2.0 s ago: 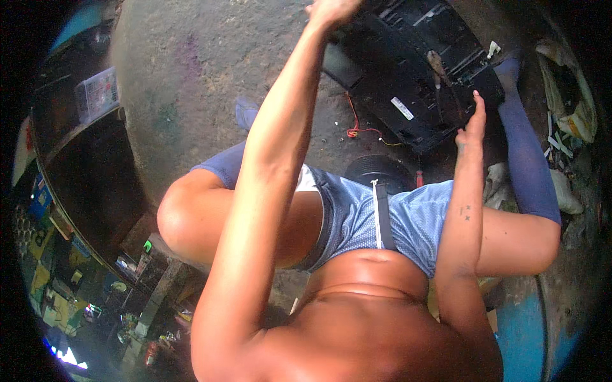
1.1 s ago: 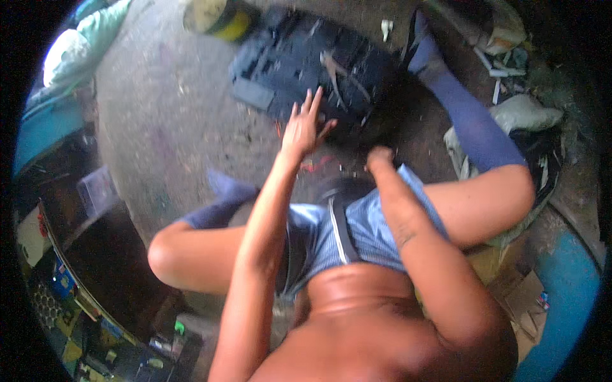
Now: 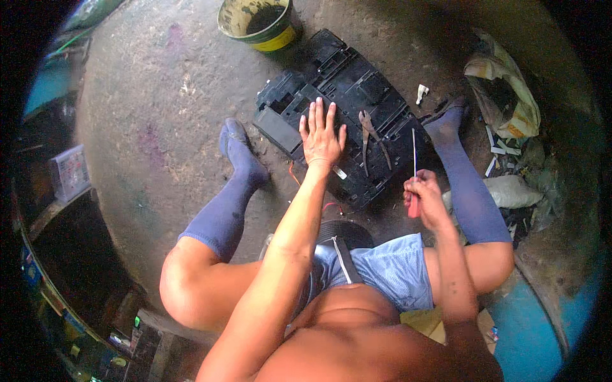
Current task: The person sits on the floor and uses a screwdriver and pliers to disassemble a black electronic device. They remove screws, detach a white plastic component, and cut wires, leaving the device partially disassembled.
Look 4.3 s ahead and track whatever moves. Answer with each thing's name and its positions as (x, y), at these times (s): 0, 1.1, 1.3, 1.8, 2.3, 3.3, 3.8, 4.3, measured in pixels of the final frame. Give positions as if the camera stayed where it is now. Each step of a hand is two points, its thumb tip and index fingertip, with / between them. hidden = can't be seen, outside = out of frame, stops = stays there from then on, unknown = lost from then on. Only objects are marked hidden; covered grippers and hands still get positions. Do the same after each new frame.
red-handled screwdriver: (415, 179) (421, 145) (421, 142) (415, 144) (414, 148) (418, 157) stops
right hand: (408, 183)/(411, 176) (433, 150)/(434, 139) (431, 148)/(434, 139) (420, 146)/(425, 144) (419, 149)/(423, 149) (434, 157)/(421, 161) stops

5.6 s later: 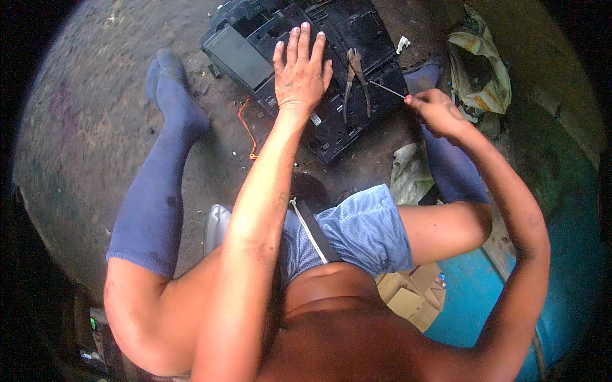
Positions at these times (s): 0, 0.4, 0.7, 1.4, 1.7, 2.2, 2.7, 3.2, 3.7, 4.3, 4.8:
red-handled screwdriver: (404, 97) (400, 92) (402, 91) (402, 91) (399, 91) (403, 85) (407, 89) (441, 73) (411, 92) (406, 88) (405, 92)
left hand: (328, 61)/(322, 37) (397, 83)/(404, 90) (393, 81)/(400, 82) (385, 79)/(390, 80) (384, 80)/(390, 80) (386, 82)/(386, 77) (359, 78)/(372, 74) (361, 79)/(368, 76) (369, 88)/(374, 82) (370, 83)/(372, 80) (372, 84)/(372, 83)
right hand: (408, 100)/(411, 104) (417, 111)/(411, 90) (430, 99)/(430, 93) (419, 105)/(426, 87) (421, 106)/(411, 95) (424, 95)/(431, 79) (434, 107)/(416, 92) (463, 91)/(454, 75) (432, 99)/(430, 86) (426, 98)/(421, 86) (426, 104)/(417, 94)

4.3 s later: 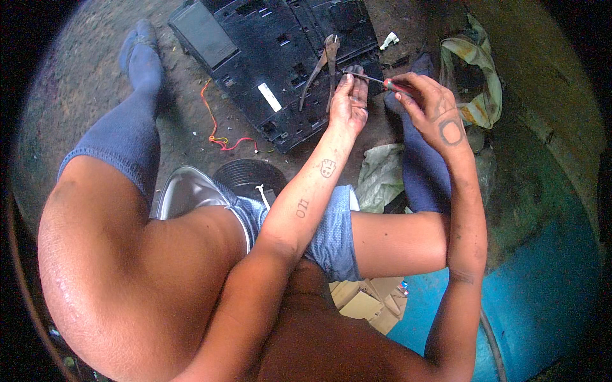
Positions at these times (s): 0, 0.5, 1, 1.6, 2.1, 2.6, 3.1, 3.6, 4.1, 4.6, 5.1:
red-handled screwdriver: (383, 82) (382, 86) (383, 81) (417, 76) (411, 71) (404, 77) (410, 70) (410, 69) (410, 65) stops
left hand: (347, 74)/(350, 71) (349, 75)/(349, 75) (349, 72)/(352, 71) (340, 70)/(349, 68) (379, 81)/(385, 81) (375, 62)/(378, 64) (387, 54)/(388, 57) (385, 57)/(387, 58) stops
right hand: (402, 94)/(398, 81) (401, 101)/(392, 89) (391, 88)/(397, 58) (432, 74)/(435, 72) (426, 70)/(429, 67) (411, 78)/(415, 80) (421, 72)/(431, 66) (433, 75)/(439, 70) (433, 81)/(437, 71) (436, 67)/(445, 58) (430, 72)/(442, 56)

